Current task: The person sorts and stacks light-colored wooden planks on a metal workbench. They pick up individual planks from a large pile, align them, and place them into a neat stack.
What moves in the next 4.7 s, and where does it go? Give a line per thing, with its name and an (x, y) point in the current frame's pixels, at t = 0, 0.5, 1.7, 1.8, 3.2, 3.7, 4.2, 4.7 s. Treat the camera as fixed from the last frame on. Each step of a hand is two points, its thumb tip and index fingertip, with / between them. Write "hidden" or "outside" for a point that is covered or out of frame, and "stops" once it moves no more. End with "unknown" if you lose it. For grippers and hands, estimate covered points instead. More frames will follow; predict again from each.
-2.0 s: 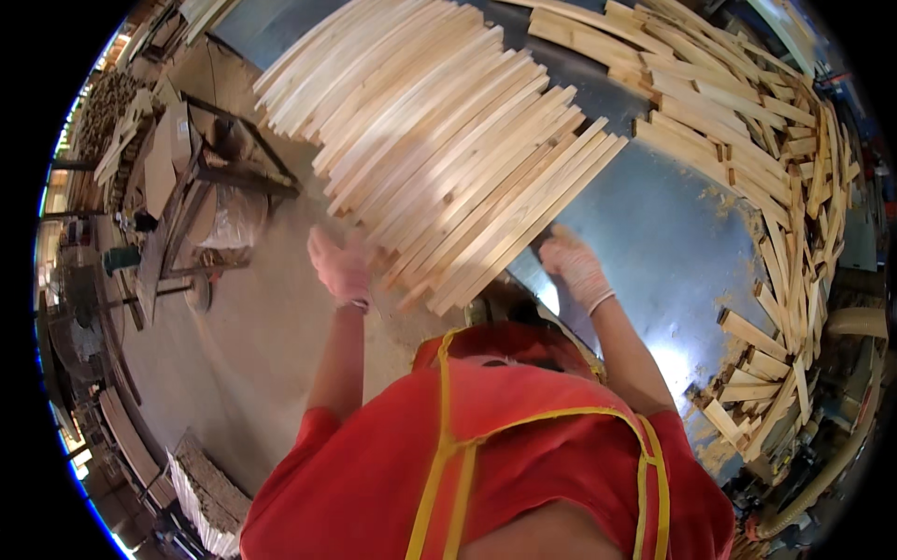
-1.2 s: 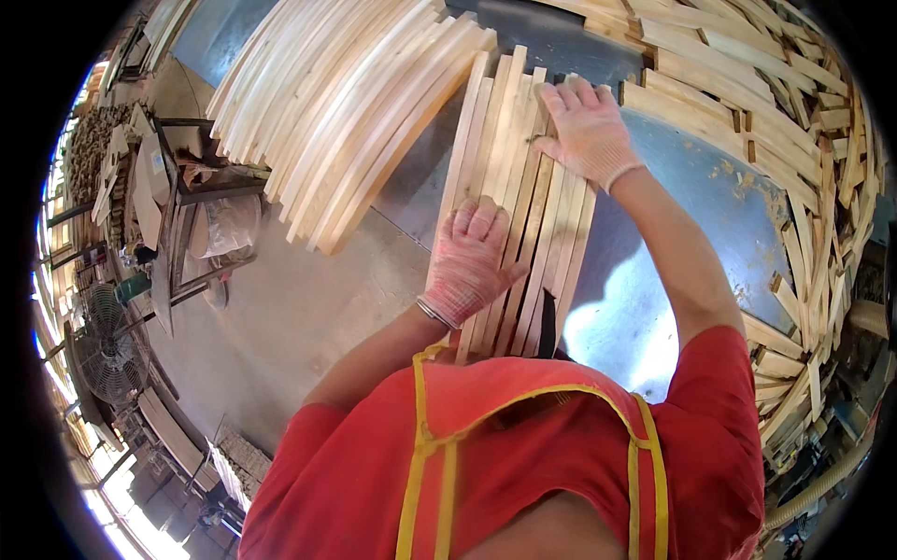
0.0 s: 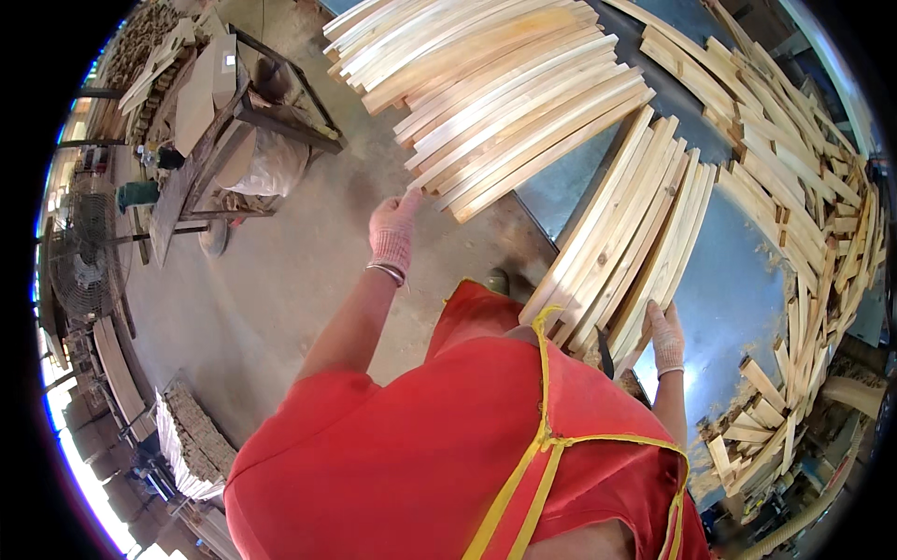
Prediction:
light wooden plank: (516, 123) (515, 109) (496, 80) (496, 80) (513, 107) (532, 86) (452, 8) (468, 4)
left hand: (421, 185)/(417, 199) (425, 143)/(440, 157) (385, 125)/(406, 131) (382, 117)/(404, 124) (423, 159)/(431, 173) (486, 132)/(485, 128) (416, 56)/(404, 51) (604, 193)/(572, 164)
right hand: (651, 300)/(661, 292) (653, 298)/(661, 289) (635, 296)/(645, 289) (634, 298)/(645, 291) (654, 299)/(661, 293) (652, 301)/(659, 294) (647, 299)/(656, 290) (672, 233)/(678, 238)

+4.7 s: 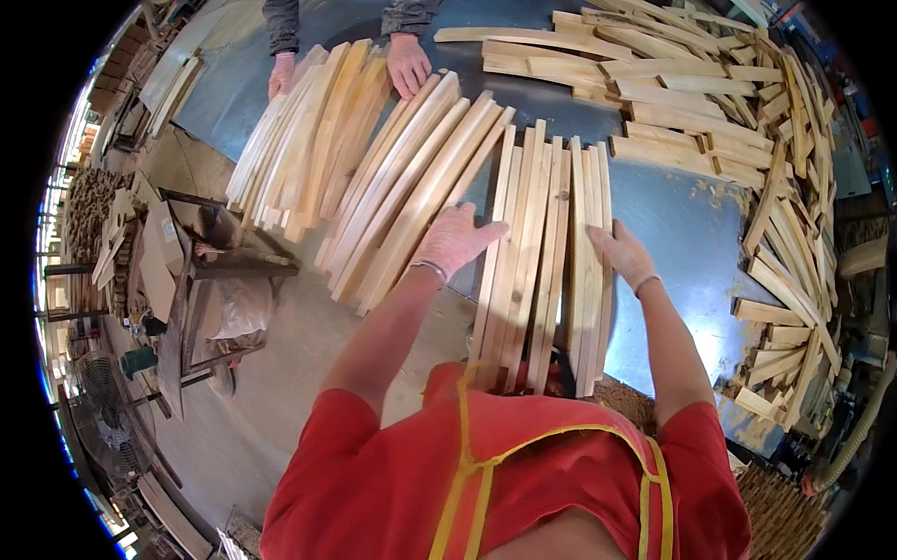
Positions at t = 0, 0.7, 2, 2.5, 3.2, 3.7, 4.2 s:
bundle of light wooden planks: (547, 252) (688, 103) (488, 245) (488, 245) (547, 257) (424, 214) (395, 198)
bundle of light wooden planks: (406, 189) (406, 189) (444, 175) (427, 212) (438, 238) (350, 193) (327, 182)
left hand: (502, 233)/(469, 218) (609, 150)/(539, 58) (428, 164)/(394, 149) (402, 166)/(389, 116) (411, 212)/(406, 211) (315, 294)/(313, 299) (305, 260)/(312, 267)
right hand: (590, 234)/(606, 232) (713, 176)/(734, 143) (449, 173)/(455, 175) (471, 191)/(491, 149) (585, 261)/(610, 255) (454, 210)/(474, 208) (441, 214)/(451, 203)

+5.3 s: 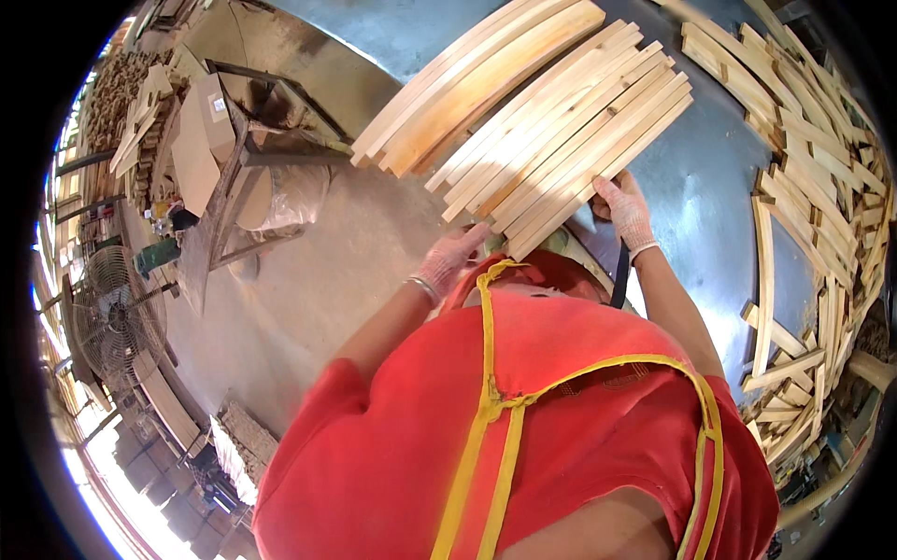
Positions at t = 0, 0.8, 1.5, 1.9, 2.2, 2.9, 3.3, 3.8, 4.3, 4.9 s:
bundle of light wooden planks: (568, 140) (580, 110) (493, 39) (495, 34) (501, 38) stops
bundle of light wooden planks: (469, 81) (467, 62) (410, 21) (426, 10) stops
long light wooden plank: (718, 35) (718, 35) (718, 35) (718, 35) (718, 35) (726, 66) (569, 38) (582, 35) stops
light wooden plank: hidden hidden hidden (825, 209) (825, 209) (785, 220) (662, 131) (676, 116) (662, 105) (588, 69)
light wooden plank: hidden (766, 279) (766, 279) (766, 279) (766, 279) (766, 279) (766, 279) (766, 279) (743, 254) (630, 111)
left hand: (484, 232)/(484, 237) (476, 160)/(463, 126) (387, 75)/(388, 44) (436, 58)/(434, 15) (605, 12)/outside (630, 88)/(623, 86) (452, 121)/(460, 82) (599, 137)/(603, 89) (562, 139)/(573, 103) (531, 126)/(525, 85)
right hand: (595, 177)/(598, 170) (591, 159)/(612, 151) (500, 66)/(530, 68) (654, 127)/(667, 130) (794, 218)/(797, 226) (756, 217)/(754, 215) (647, 170)/(672, 173) (658, 135)/(656, 124) (738, 289)/(748, 276) (635, 107)/(616, 110)

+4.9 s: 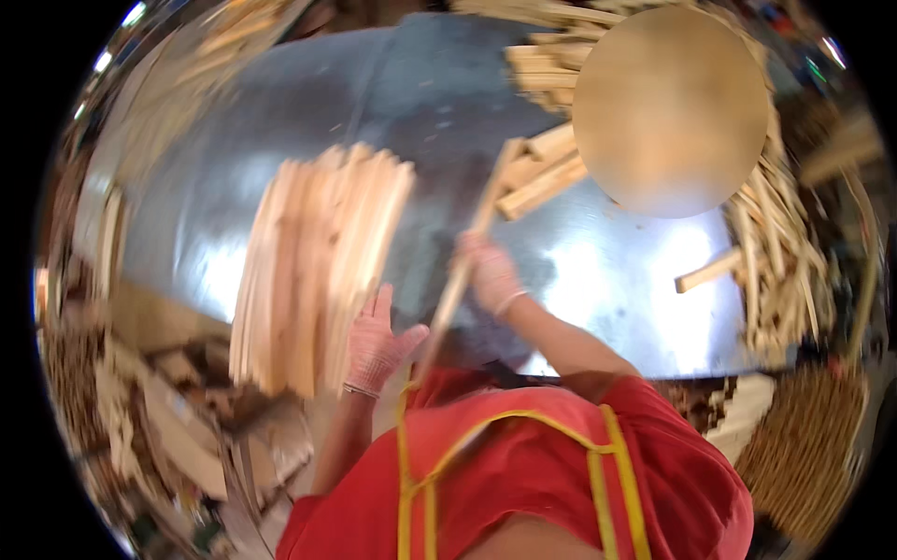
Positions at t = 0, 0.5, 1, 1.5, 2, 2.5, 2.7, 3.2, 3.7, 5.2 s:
light wooden plank: (418, 235) (362, 253) hidden hidden hidden hidden hidden hidden hidden hidden
light wooden plank: (469, 252) (380, 256) (380, 263) (380, 263) hidden hidden hidden hidden hidden hidden
small bunch of wooden planks: (544, 168) (544, 168) (569, 179) (528, 243) (399, 257) (414, 258) (401, 240) stops
small bunch of wooden planks: hidden hidden hidden hidden hidden hidden (655, 134) (655, 134) (645, 182) (511, 287)
small bunch of wooden planks: hidden hidden hidden hidden hidden hidden (724, 151) (722, 149) (706, 166) (626, 197)
left hand: (410, 319)/(383, 288) (391, 283)/(372, 244) (565, 189)/(541, 148) (520, 317)/(515, 279) (407, 338)/(381, 303) (396, 326)/(394, 303) (356, 294)/(337, 268) (622, 151)/(598, 120) (618, 240)/(601, 196) (504, 320)/(468, 281)
right hand: (473, 237)/(462, 250) (609, 229)/(610, 223) (626, 192)/(625, 189) (529, 270)/(522, 261) (412, 327)/(415, 307) (605, 257)/(602, 245) (677, 219)/(680, 215) (705, 163)/(711, 173) (664, 194)/(683, 196) (605, 185)/(638, 180)

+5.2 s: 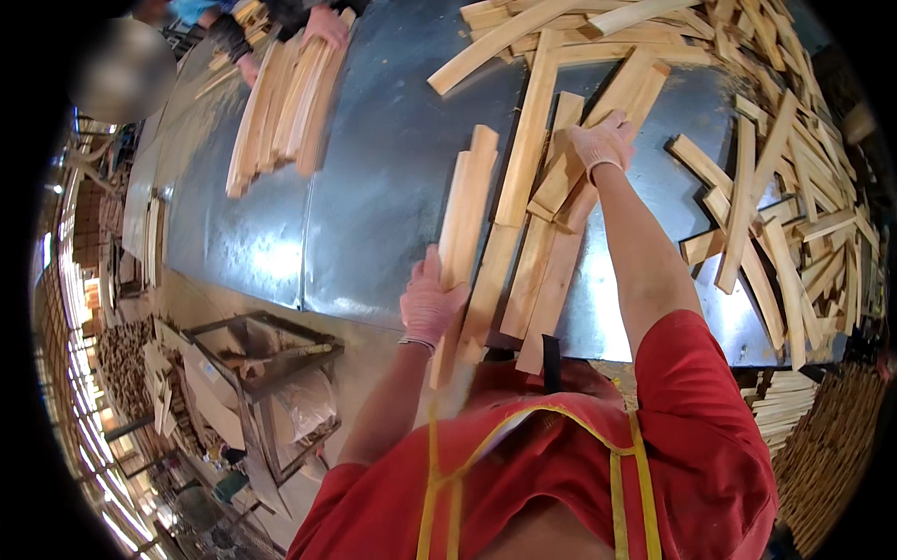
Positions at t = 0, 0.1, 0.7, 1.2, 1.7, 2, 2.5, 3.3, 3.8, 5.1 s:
small bunch of wooden planks: (460, 252) (471, 254) (388, 260) (378, 243) (357, 267) stops
small bunch of wooden planks: (600, 140) (599, 145) (503, 235) (393, 248) (377, 264) stops
light wooden plank: (737, 203) (737, 203) (737, 203) (737, 203) (740, 200) (686, 176) (566, 116) (401, 275) (401, 275) hidden
light wooden plank: (530, 126) (530, 126) (530, 126) (530, 126) (530, 126) (548, 148) (373, 253) (388, 267) (388, 267) hidden
light wooden plank: (491, 287) (491, 287) (491, 287) (491, 287) (491, 287) (491, 287) (491, 287) (491, 287) (525, 247) (410, 266)
light wooden plank: hidden hidden hidden hidden hidden hidden hidden (691, 189) (672, 177) hidden
pair of wooden planks: (547, 273) (547, 273) (547, 273) (547, 273) (547, 273) (547, 273) (547, 273) (547, 273) (547, 273) (543, 232)
left hand: (466, 287)/(430, 249) (476, 297)/(439, 256) (406, 282)/(370, 250) (388, 281)/(360, 253) (516, 196)/(481, 169) (492, 218)/(484, 206) (387, 337)/(363, 314) (366, 299)/(343, 287) (531, 301)/(504, 271) (523, 283)/(506, 258)
right hand: (575, 130)/(623, 120) (582, 140)/(622, 122) (485, 282)/(507, 247) (541, 286)/(552, 255) (726, 218)/(744, 207) (678, 207)/(692, 180) (560, 154)/(594, 127) (427, 299)/(441, 287) (667, 202)/(686, 178) (530, 282)/(543, 258)

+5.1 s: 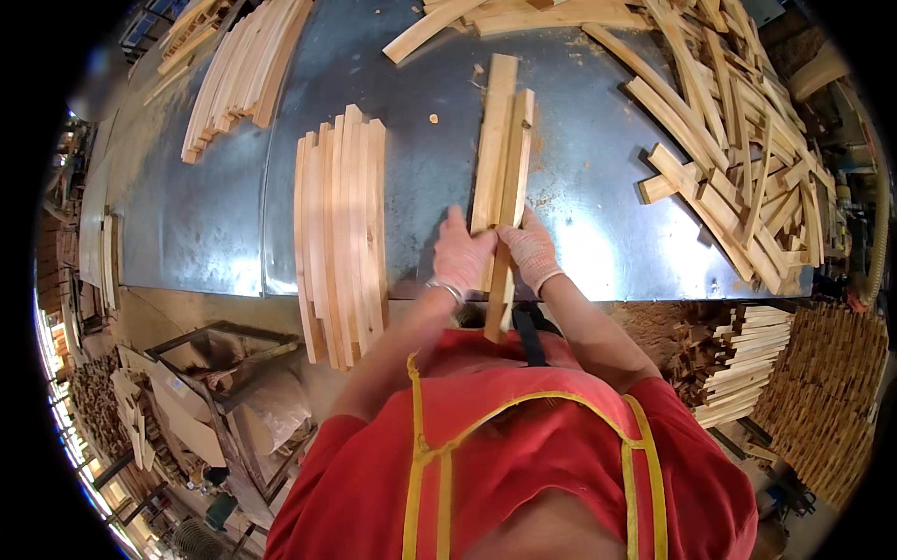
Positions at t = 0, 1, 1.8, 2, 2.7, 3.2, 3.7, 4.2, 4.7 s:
pair of wooden planks: (505, 182) (375, 195) (383, 219) (383, 219) (383, 219) (383, 219) hidden hidden hidden
light wooden plank: hidden (773, 208) (759, 196) (756, 203) (496, 217) (399, 235) hidden hidden hidden
light wooden plank: hidden hidden hidden hidden (688, 197) (497, 202) (378, 227) stops
pair of wooden planks: hidden (725, 224) (725, 224) (716, 225) (657, 173) (657, 173) (638, 151) (532, 150) (406, 217)
pair of wooden planks: hidden hidden hidden hidden (645, 101) (645, 101) (645, 101) (636, 103) (650, 80)
left hand: (489, 235)/(469, 215) (380, 252)/(369, 246) (664, 292)/(660, 290) (696, 274)/(694, 275) (489, 170)/(474, 166) (482, 233)/(472, 209) (419, 248)/(389, 221) (532, 188)/(522, 176) (406, 285)/(376, 257)
right hand: (498, 230)/(507, 210) (555, 223)/(558, 186) (734, 217)/(751, 209) (730, 225)/(739, 227) (677, 203)/(673, 203) (497, 292)/(486, 264) (639, 242)/(661, 208) (626, 122)/(641, 95) (625, 88)/(647, 27)

